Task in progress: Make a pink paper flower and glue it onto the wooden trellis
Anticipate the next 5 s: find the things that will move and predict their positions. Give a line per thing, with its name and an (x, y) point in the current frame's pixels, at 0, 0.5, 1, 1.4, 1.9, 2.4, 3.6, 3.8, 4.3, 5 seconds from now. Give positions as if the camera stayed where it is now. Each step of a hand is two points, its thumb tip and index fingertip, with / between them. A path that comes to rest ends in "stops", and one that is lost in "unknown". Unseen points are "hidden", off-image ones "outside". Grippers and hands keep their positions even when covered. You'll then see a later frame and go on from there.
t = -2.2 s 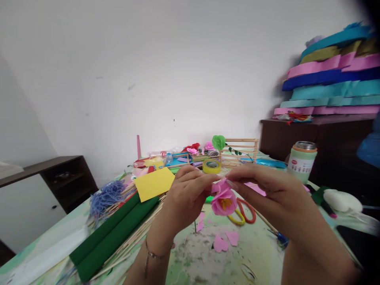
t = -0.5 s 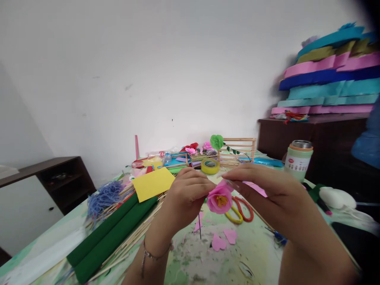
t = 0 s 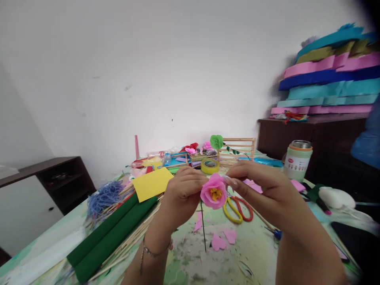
pink paper flower with green leafy stem: (214, 194) (213, 192) (213, 195) (207, 186) (213, 180) (218, 182) (216, 178) (217, 178) stops
pink paper petal: (222, 181) (221, 180) (225, 183) (215, 176) (226, 172) (228, 177) (222, 171) (223, 170) (229, 175) (229, 168)
left hand: (213, 186)/(218, 193) (212, 184)/(220, 188) (217, 190)/(217, 198) (218, 200)/(209, 201) (218, 195)/(216, 195) (227, 191)/(226, 195) (227, 183)/(230, 192) (226, 183)/(231, 194) (232, 192)/(235, 209) (227, 186)/(230, 196)
right hand: (227, 181)/(225, 185) (227, 182)/(228, 191) (236, 170)/(228, 178) (222, 183)/(216, 170) (233, 167)/(238, 169) (229, 172)/(233, 171) (224, 169)/(226, 170) (225, 167)/(228, 166) (222, 178)/(230, 183) (233, 171)/(240, 175)

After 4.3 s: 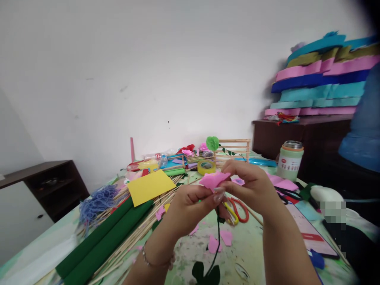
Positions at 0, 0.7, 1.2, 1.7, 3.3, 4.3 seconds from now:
pink paper flower with green leafy stem: (213, 183) (213, 180) (210, 230) (221, 252) (225, 236) (227, 242)
blue hot glue gun: (316, 259) (316, 259) (316, 259) (316, 259) (316, 259) (321, 271)
pink paper petal: (222, 177) (222, 171) (229, 254) hidden (227, 250) (227, 250)
left hand: (225, 194)/(228, 211) (220, 188)/(224, 198) (214, 236)/(216, 246) (219, 261)/outside (220, 262)/(231, 261) (222, 284)/outside
right hand: (216, 181)/(223, 185) (226, 173)/(233, 177) (235, 252)/(237, 255) (222, 260)/outside outside (288, 265)/(287, 269)

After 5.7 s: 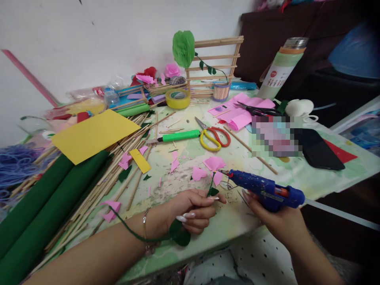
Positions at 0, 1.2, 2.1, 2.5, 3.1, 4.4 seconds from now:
pink paper flower with green leafy stem: (214, 169) (214, 169) (214, 170) (215, 169) (222, 167) (219, 164)
blue hot glue gun: (268, 191) (292, 175) (266, 163) (268, 167) stops
left hand: (216, 202)/(227, 204) (215, 202)/(225, 203) (215, 204)/(227, 206) (215, 208)/(222, 208) (220, 214)/(209, 218) (223, 210)/(218, 215)
right hand: (246, 196)/(249, 199) (264, 178)/(268, 182) (255, 174)/(261, 171) (260, 212)/(252, 206) (216, 185)/(214, 190) (218, 181)/(218, 185)

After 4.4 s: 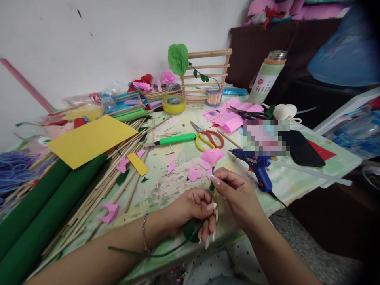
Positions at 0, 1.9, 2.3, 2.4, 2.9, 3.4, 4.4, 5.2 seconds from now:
pink paper flower with green leafy stem: (212, 163) (330, 184) (219, 180) (216, 177) (202, 176) (195, 176) (210, 180) (212, 185)
pink paper petal: (210, 173) (210, 173) (210, 173) (210, 173) (210, 173) (210, 173) (228, 182) (217, 176)
left hand: (217, 205)/(212, 211) outside outside (248, 260)/(243, 260) (233, 226)/(219, 226) (219, 214)/(216, 224) (216, 217)/(210, 237) (225, 223)/(214, 243)
right hand: (211, 179)/(212, 182) (307, 220)/(328, 250) (218, 204)/(229, 220) (213, 193)/(223, 208) (202, 195)/(212, 200) (220, 176)/(216, 171) (233, 178)/(232, 177) (221, 176)/(219, 171)

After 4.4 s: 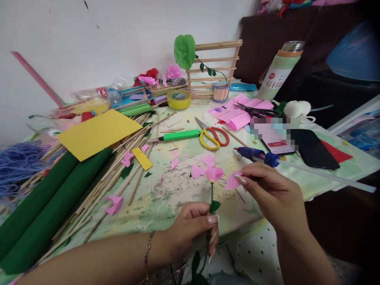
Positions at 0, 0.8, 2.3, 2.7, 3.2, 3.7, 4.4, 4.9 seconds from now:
pink paper flower with green leafy stem: (213, 178) (216, 183) (232, 204) (231, 207) (227, 203) (222, 203) (223, 202) (223, 200)
pink paper petal: (233, 180) (221, 175) (236, 201) (235, 207) (227, 204) (222, 203) (223, 205) (223, 199)
left hand: (218, 216)/(212, 236) (228, 223)/(215, 242) (236, 260)/(216, 269) (236, 242)/(249, 243) (234, 233)/(238, 243) (233, 231)/(225, 233) (236, 228)/(222, 230) (237, 228)/(222, 231)
right hand: (238, 177)/(237, 176) (225, 174)/(223, 169) (229, 213)/(221, 200) (234, 221)/(220, 209) (230, 217)/(214, 207) (224, 218)/(212, 199) (222, 216)/(213, 195) (224, 210)/(214, 194)

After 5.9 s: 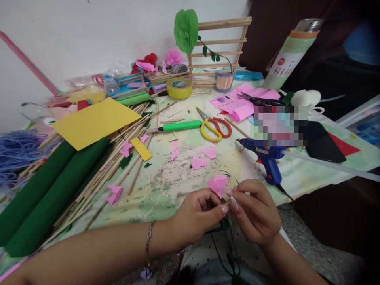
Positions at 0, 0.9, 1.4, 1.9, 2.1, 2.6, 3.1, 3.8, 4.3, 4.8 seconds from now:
pink paper flower with green leafy stem: (218, 188) (227, 200) (220, 192) (220, 190) (220, 190) (220, 189) (221, 191) (227, 195) (244, 255) (245, 282)
pink paper petal: (220, 186) (230, 207) (221, 191) (221, 189) (221, 188) (222, 187) (222, 190) (230, 199) (258, 279) outside
left hand: (237, 208)/(220, 210) (238, 229)/(227, 227) (237, 213)/(220, 216) (238, 210)/(220, 214) (238, 212)/(220, 212) (237, 212)/(219, 214) (235, 212)/(219, 215) (229, 219)/(225, 220) (241, 272)/(225, 272) unknown
right hand: (235, 203)/(228, 195) (250, 227)/(237, 215) (293, 204)/(306, 189) (249, 284)/(241, 273) (242, 232)/(239, 240) (236, 219)/(235, 217) (228, 203)/(221, 198) (222, 208)/(222, 202) (234, 273)/(231, 249) outside/(235, 264)

